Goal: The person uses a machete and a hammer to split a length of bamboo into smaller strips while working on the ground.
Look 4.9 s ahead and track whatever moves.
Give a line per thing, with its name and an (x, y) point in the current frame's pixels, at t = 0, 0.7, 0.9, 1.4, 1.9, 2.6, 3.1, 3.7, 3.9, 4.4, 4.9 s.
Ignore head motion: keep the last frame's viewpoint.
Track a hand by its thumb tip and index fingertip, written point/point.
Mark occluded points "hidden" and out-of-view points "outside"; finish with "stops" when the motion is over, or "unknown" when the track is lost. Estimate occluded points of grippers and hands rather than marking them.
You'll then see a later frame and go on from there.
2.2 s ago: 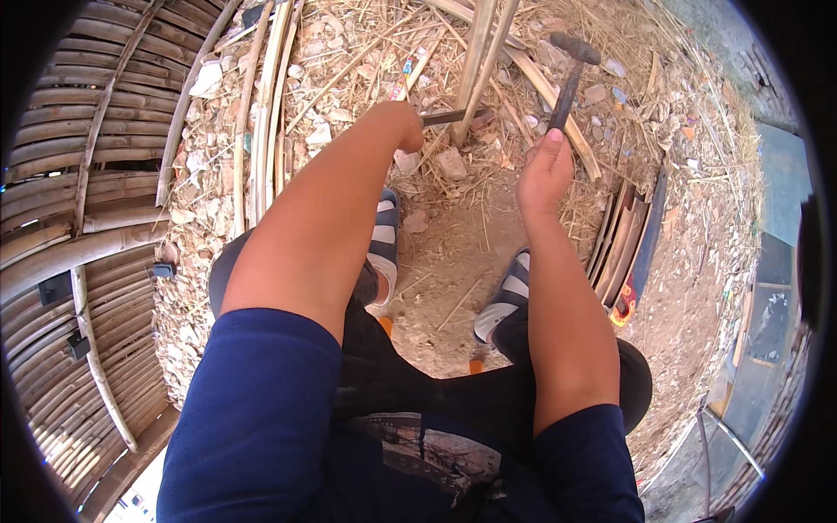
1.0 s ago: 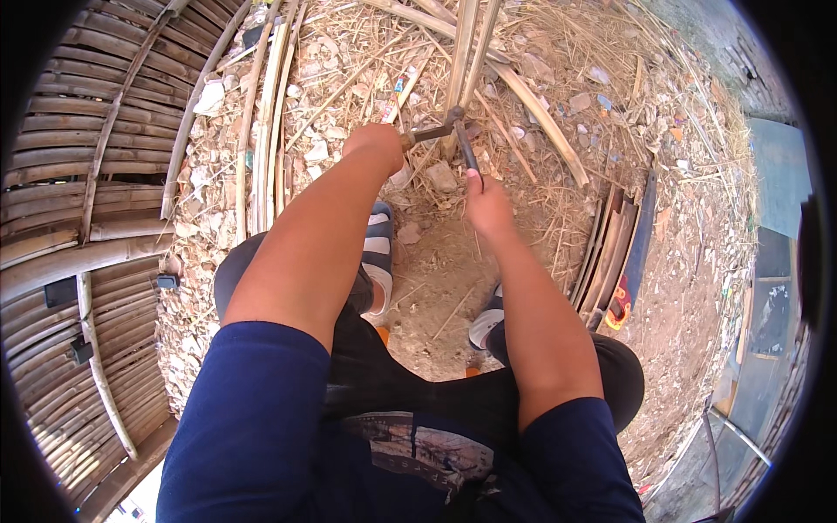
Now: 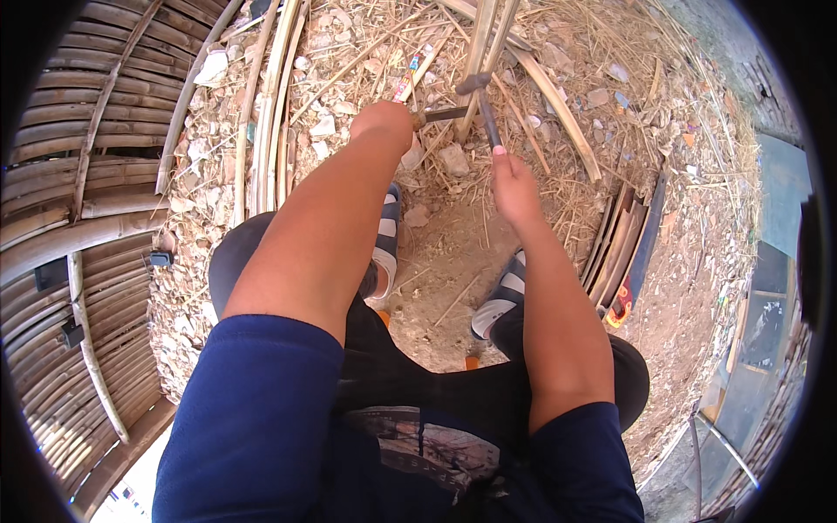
machete with wooden handle: (437, 116) (437, 117) (434, 117) (433, 116) (436, 117) (432, 117) (432, 119) (435, 116) (458, 105) (489, 124) (501, 128)
hammer with dark handle: (488, 118) (504, 71) (486, 115) (502, 77) (494, 100) (472, 106) (474, 97) (594, 88) (633, 106) (611, 132) (602, 149)
long split bamboo slat: (487, 46) (485, 55) (484, 46) (479, 56) (488, 42) (483, 45) (484, 47) (486, 46) (504, 41) (546, 53) (567, 67)
left hand: (397, 135)/(392, 128) (391, 137)/(389, 131) (388, 138)/(385, 132) (391, 133)/(385, 128) (393, 133)/(387, 126) (401, 139)/(388, 131) (404, 141)/(387, 131) (392, 134)/(385, 125) (405, 121)/(402, 115) (442, 129)/(440, 116) (451, 127)/(448, 124)
right hand: (497, 144)/(496, 170) (508, 114)/(502, 136) (484, 152)/(485, 169) (501, 124)/(494, 143) (506, 134)/(501, 158) (483, 138)/(483, 161) (481, 133)/(479, 154) (572, 125)/(558, 135) (610, 132)/(586, 139) (596, 155)/(576, 171) (593, 176)/(578, 190)

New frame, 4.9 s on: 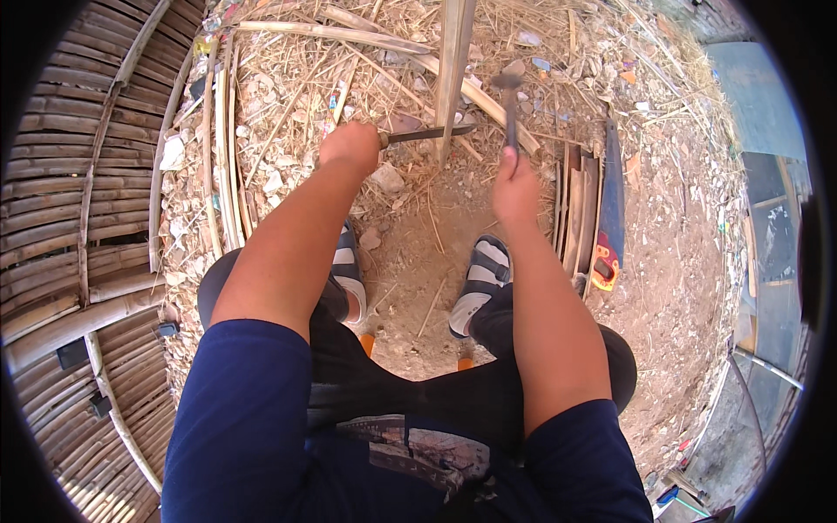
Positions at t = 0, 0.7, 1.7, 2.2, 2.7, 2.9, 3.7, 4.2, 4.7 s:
machete with wooden handle: (412, 136) (411, 140) (410, 145) (410, 150) (420, 156) (422, 161) (401, 184) (399, 187) (391, 188)
hammer with dark handle: (511, 118) (485, 126) (519, 97) (492, 117) (504, 129) (539, 106) (507, 141) (460, 169) (472, 139)
long split bamboo slat: (454, 55) (453, 54) (451, 59) (450, 59) (483, 69) (533, 83) (440, 80) (439, 70) (420, 78)
left hand: (365, 151)/(365, 149) (367, 153)/(363, 151) (371, 158)/(368, 156) (367, 161)/(363, 159) (378, 170)/(381, 169) (382, 173)/(385, 170) (358, 206)/(358, 200) (351, 211)/(355, 206) (349, 214)/(354, 207)
right hand: (508, 148)/(504, 167) (488, 152)/(488, 171) (515, 129)/(501, 152) (491, 144)/(487, 165) (504, 155)/(496, 180) (538, 130)/(513, 156) (501, 169)/(492, 193) (459, 197)/(467, 216) (464, 173)/(467, 192)

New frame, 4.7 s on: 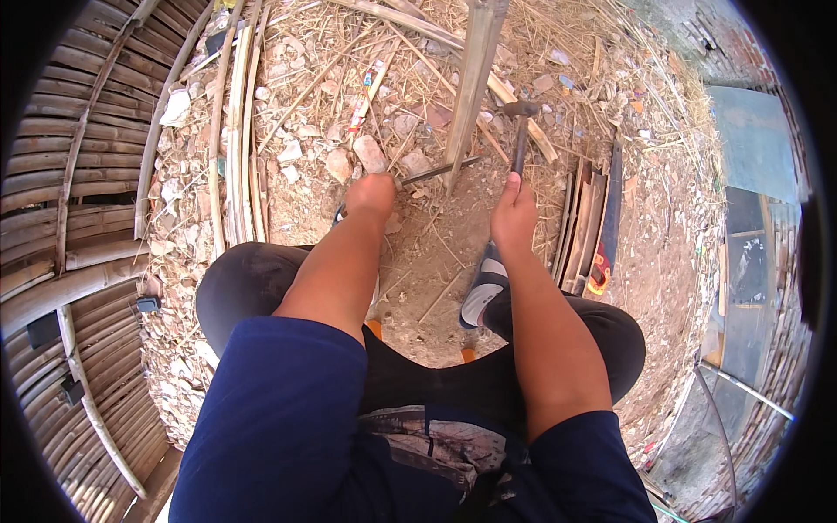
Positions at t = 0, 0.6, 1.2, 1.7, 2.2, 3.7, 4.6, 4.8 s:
machete with wooden handle: (425, 175) (437, 181) (434, 178) (439, 180) (437, 192) (344, 158) outside hidden
hammer with dark handle: (521, 144) (495, 184) (531, 140) (526, 145) (506, 182) (621, 100) (654, 109) (664, 117)
long split bamboo slat: (475, 76) (513, 58) (512, 53) (539, 69) (525, 86) (449, 68) hidden hidden
left hand: (380, 195)/(383, 189) (395, 191)/(396, 192) (394, 193)/(395, 193) (403, 195)/(404, 197) (405, 205)/(404, 203) (345, 247)/(329, 215) (401, 209)/(318, 178) (419, 94)/(290, 114)
right hand: (512, 174)/(504, 192) (496, 200)/(500, 218) (520, 174)/(512, 186) (525, 168)/(511, 191) (506, 198)/(495, 219) (597, 137)/(592, 159) (630, 140)/(613, 164) (640, 148)/(621, 169)

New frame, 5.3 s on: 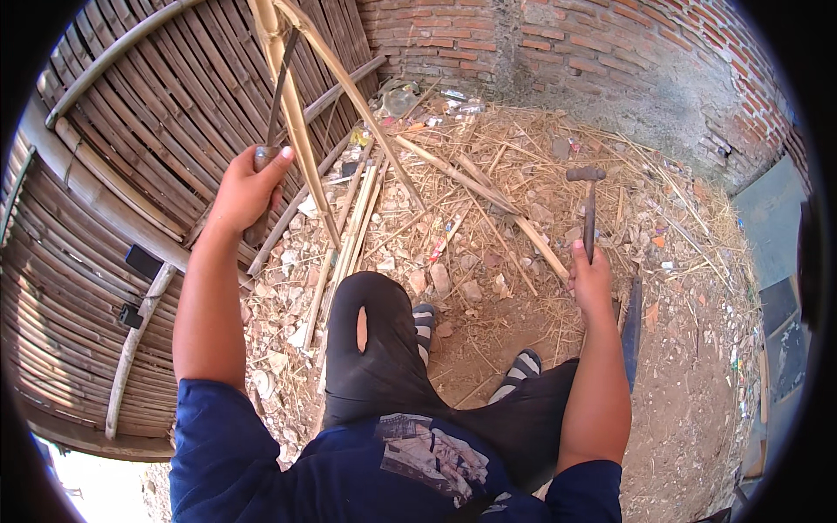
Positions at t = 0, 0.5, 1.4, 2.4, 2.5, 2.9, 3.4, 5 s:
machete with wooden handle: (276, 102) (233, 183) (286, 267) (396, 162) (398, 159) (410, 172) (405, 170) (435, 130)
hammer with dark handle: (590, 214) (587, 212) (604, 217) (585, 258) (583, 264) (570, 283) (580, 270) (586, 263)
long split bamboo slat: (320, 111) (231, 185) (308, 286) stops
wide pale bamboo slat: (515, 216) (515, 216) (515, 216) (515, 216) (515, 216) (515, 216) (524, 217) (472, 190)
left hand: (291, 151)/(279, 168) (241, 206)/(227, 226) (297, 297)/(291, 303) (405, 188)/(400, 201) (407, 187)/(403, 201) (417, 203)/(400, 197) (412, 203)/(394, 197) (475, 175)/(456, 173)
right hand: (577, 239)/(573, 255) (579, 231)/(574, 251) (593, 233)/(591, 253) (578, 280)/(587, 280) (575, 285)/(584, 285) (564, 306)/(571, 303) (574, 294)/(579, 290) (528, 306)/(546, 308)

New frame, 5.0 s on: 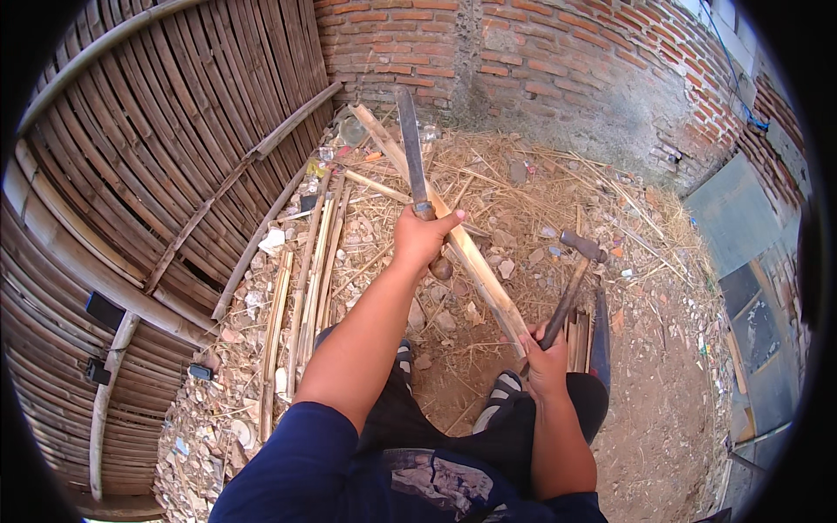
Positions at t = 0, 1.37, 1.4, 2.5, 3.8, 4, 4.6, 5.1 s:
machete with wooden handle: (415, 170) (463, 204) (457, 196) (387, 225) (517, 199) (509, 193) (478, 191) (464, 202)
hammer with dark handle: (569, 293) (593, 141) (594, 147) (590, 243) (552, 260) (552, 259) (593, 254) (652, 144)
wide pale bamboo slat: (449, 228) (531, 183) (530, 193) (541, 247) (499, 246) (498, 245) (492, 259) (486, 263)
left hand: (457, 215)/(436, 213) (458, 267)/(446, 256) (452, 263)/(438, 254) (369, 292)/(362, 275) (473, 268)/(443, 232) (458, 264)/(422, 245) (419, 259)/(375, 254) (405, 272)/(361, 273)
right hand: (518, 338)/(535, 337) (539, 162)/(556, 165) (539, 168)/(557, 170) (533, 256)/(548, 254) (506, 282)/(521, 275) (504, 283)/(520, 275) (563, 285)/(558, 283) (659, 227)/(657, 220)

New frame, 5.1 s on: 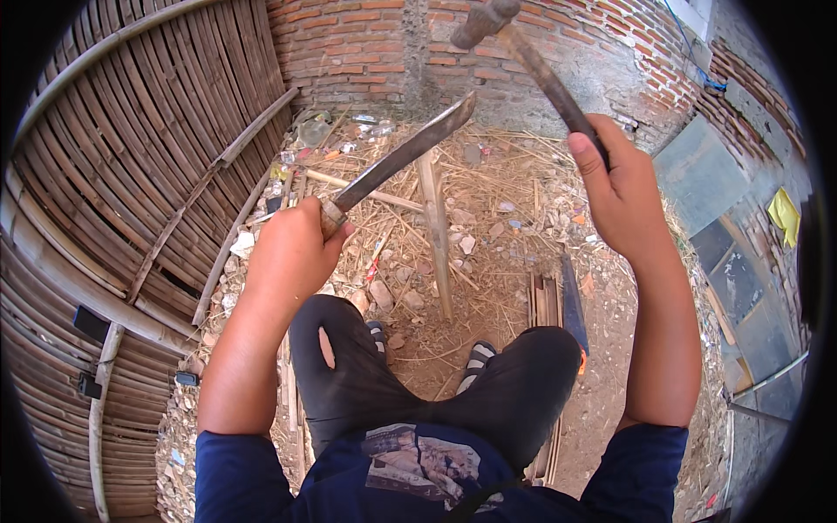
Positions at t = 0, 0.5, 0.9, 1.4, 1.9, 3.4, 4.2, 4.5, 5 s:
machete with wooden handle: (394, 162) (387, 169) (390, 172) (402, 179) (398, 183) (396, 202) (402, 209) (408, 225) (406, 215)
hammer with dark handle: (547, 81) (516, 117) (525, 116) (572, 48) (591, 32) (490, 174) (581, 88) (532, 152) (538, 159)
left hand: (349, 228)/(312, 234) (338, 235)/(303, 237) (339, 236)/(307, 235) (339, 244)/(308, 243) (341, 249)/(311, 249) (341, 250)/(327, 247) (349, 257)/(330, 252) (352, 264)/(333, 260) (360, 260)/(337, 250)
right hand: (564, 148)/(570, 149) (555, 135)/(578, 149) (565, 133)/(592, 151) (596, 96)/(610, 123) (582, 116)/(596, 136) (527, 187)/(544, 201) (558, 163)/(566, 181) (557, 186)/(569, 200) (565, 194)/(573, 216)

